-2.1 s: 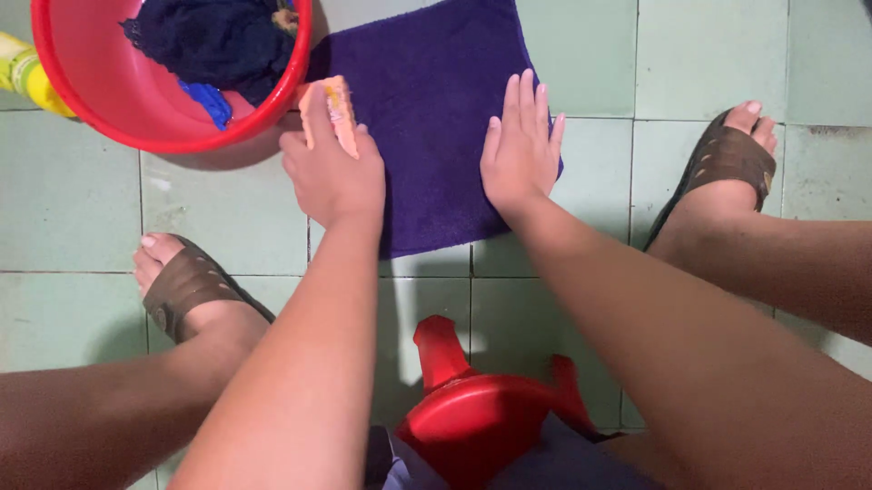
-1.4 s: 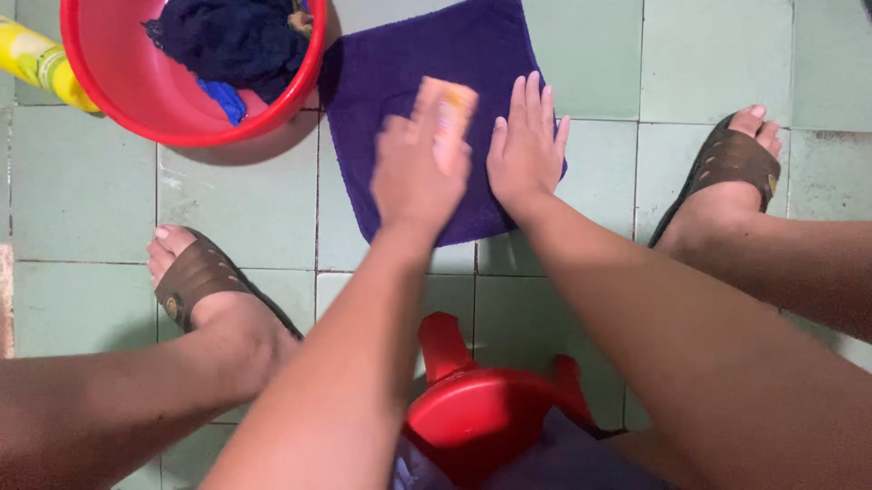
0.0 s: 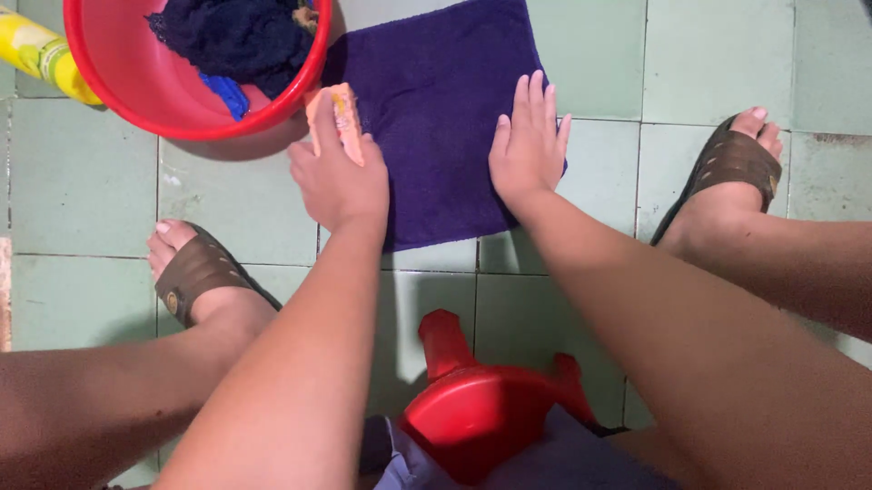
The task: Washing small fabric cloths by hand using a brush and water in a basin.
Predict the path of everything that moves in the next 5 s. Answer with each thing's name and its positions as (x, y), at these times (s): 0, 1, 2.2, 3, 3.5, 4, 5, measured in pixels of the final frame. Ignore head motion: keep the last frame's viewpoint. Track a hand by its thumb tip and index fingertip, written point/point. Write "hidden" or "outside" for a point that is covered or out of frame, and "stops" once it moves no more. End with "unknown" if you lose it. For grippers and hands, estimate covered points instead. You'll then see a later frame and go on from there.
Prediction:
orange scrub brush: (335, 124) (371, 65) (456, 62) (461, 73) (556, 52) (535, 63) (469, 67)
left hand: (375, 143)/(330, 99) (414, 106)/(322, 51) (431, 158)/(394, 109) stops
right hand: (505, 120)/(526, 76) (444, 44)/(444, 65) (447, 90)/(476, 28) (447, 118)/(501, 59) (523, 74)/(577, 53) (522, 84)/(572, 57) (452, 103)/(502, 33)

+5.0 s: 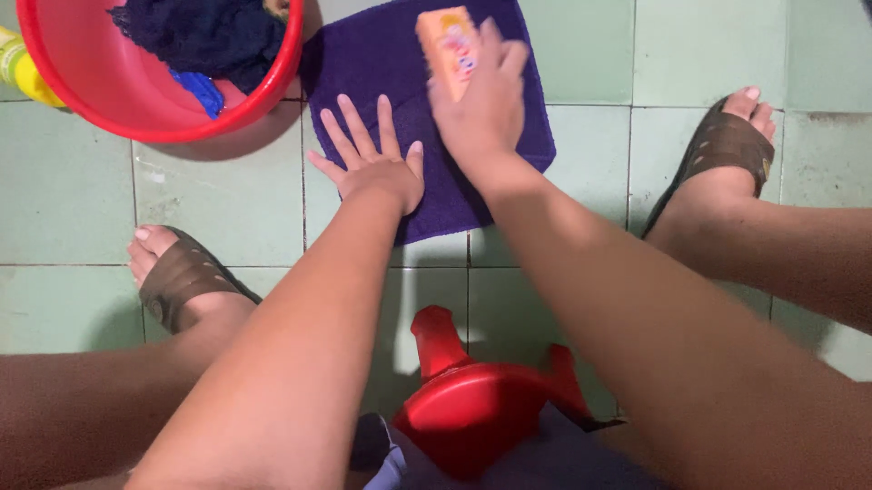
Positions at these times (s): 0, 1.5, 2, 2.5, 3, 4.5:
orange scrub brush: (452, 52) (385, 69) (537, 23) (538, 27) (430, 59) (567, 2)
left hand: (417, 146)/(380, 97) (422, 164)/(381, 109) (425, 143)/(388, 92) stops
right hand: (437, 90)/(485, 15) (394, 115)/(401, 43) (497, 60)/outside (511, 52)/(559, 6) (433, 107)/(433, 36) (542, 19)/outside

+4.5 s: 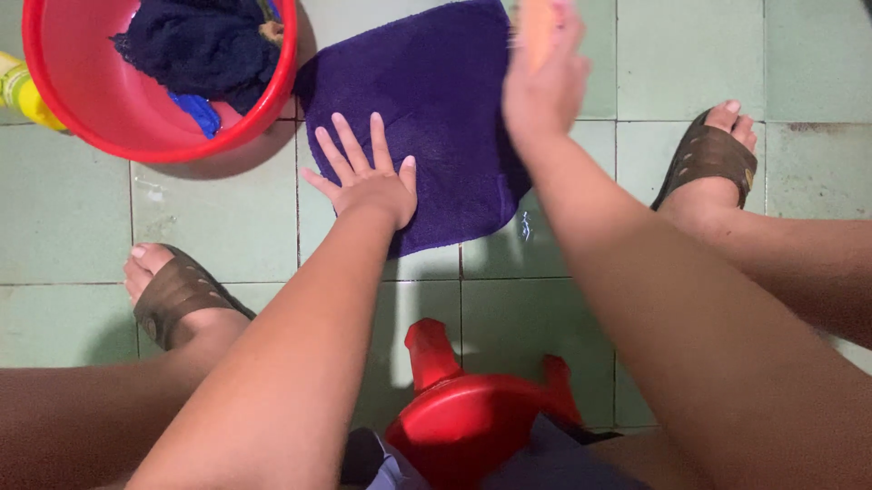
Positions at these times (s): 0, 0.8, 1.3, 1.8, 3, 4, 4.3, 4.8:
orange scrub brush: (542, 27) (408, 60) (518, 42) (498, 60) (484, 61) (427, 85) (521, 32) (510, 37)
right hand: (520, 43)/(565, 0) (404, 102)/(419, 51) (497, 72)/(532, 20) (481, 87)/(509, 34) (471, 95)/(500, 38) (424, 117)/(444, 65) (513, 51)/(557, 13) (488, 65)/(522, 19)

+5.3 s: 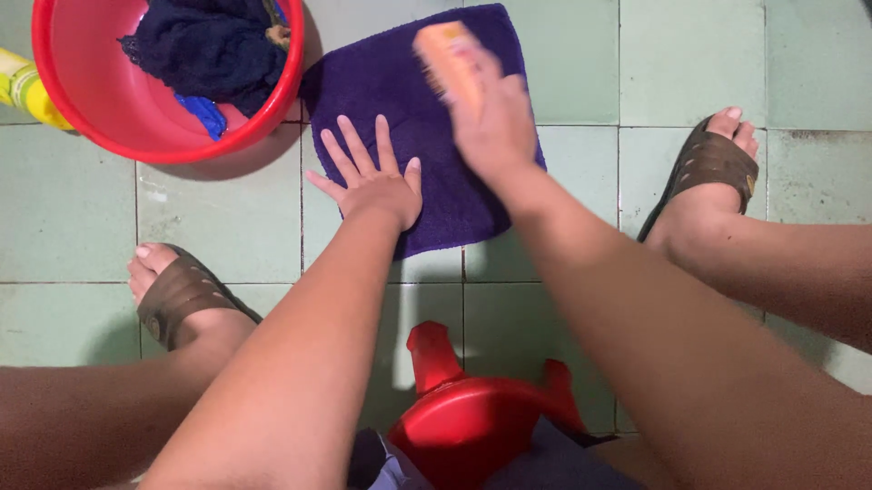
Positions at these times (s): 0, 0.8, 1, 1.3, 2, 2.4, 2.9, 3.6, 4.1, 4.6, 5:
orange scrub brush: (452, 69) (503, 47) (407, 93) (473, 67) (544, 43) (432, 100) (432, 103) (464, 98) (441, 108) (625, 142) (489, 145)
right hand: (449, 104)/(461, 49) (482, 81)/(515, 29) (419, 122)/(435, 62) (461, 105)/(484, 47) (522, 71)/(573, 36) (429, 143)/(444, 85) (428, 148)/(448, 90) (456, 139)/(482, 84) (429, 134)/(465, 92) (602, 160)/(654, 163) (481, 188)/(507, 139)

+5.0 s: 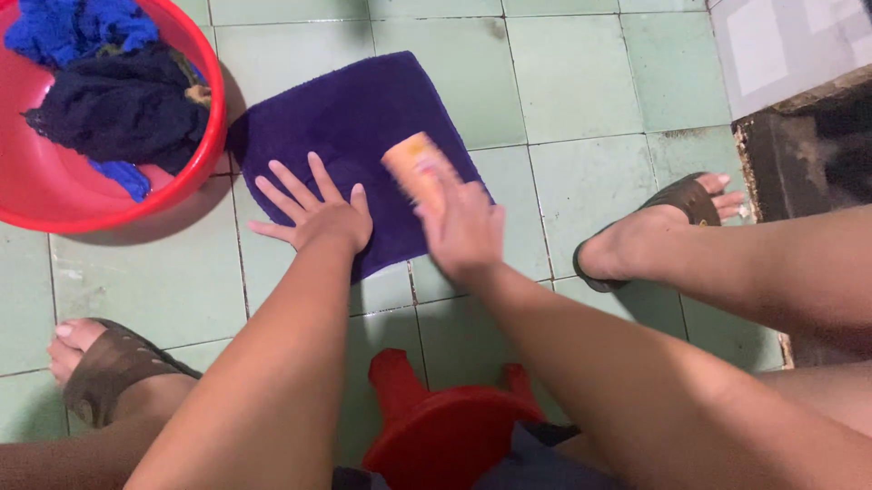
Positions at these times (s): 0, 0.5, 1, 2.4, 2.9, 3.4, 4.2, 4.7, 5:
orange scrub brush: (421, 173) (379, 153) (399, 73) (293, 142) (361, 148) (369, 144) (258, 153) (331, 100) (335, 103)
left hand: (358, 189)/(309, 154) (362, 188)/(311, 156) (311, 132)/(295, 129) (335, 182)/(272, 119) (389, 175)/(357, 114) (401, 174)/(374, 120) (310, 186)/(266, 133) (339, 137)/(316, 107) (285, 140)/(253, 111)
right hand: (421, 212)/(435, 166) (380, 196)/(390, 142) (392, 102)/(428, 82) (399, 148)/(417, 101) (397, 154)/(415, 107) (394, 155)/(410, 109) (391, 154)/(410, 105) (303, 97)/(329, 109) (317, 98)/(334, 67)

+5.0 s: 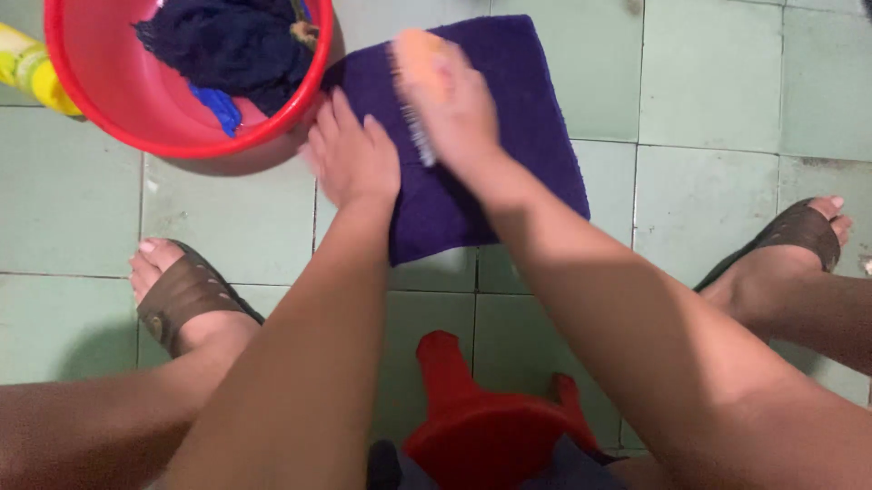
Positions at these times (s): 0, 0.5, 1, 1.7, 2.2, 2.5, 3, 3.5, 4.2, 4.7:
orange scrub brush: (422, 88) (500, 48) (498, 47) (480, 16) (511, 16) (386, 126) (390, 179) (415, 212) (507, 113) (460, 78)
left hand: (363, 120)/(334, 86) (369, 154)/(328, 119) (370, 156)/(334, 116) (369, 155)/(340, 118) (367, 155)/(333, 115) (363, 151)/(334, 113) (371, 161)/(330, 119) (418, 247)/(365, 174) (429, 239)/(353, 143) (434, 238)/(355, 138)
right hand: (405, 81)/(427, 49) (478, 69)/(502, 9) (485, 55)/(510, 12) (460, 35)/outside (488, 33)/outside (387, 156)/(363, 109) (379, 211)/(373, 155) (416, 246)/(399, 193) (484, 132)/(523, 88) (426, 112)/(440, 51)

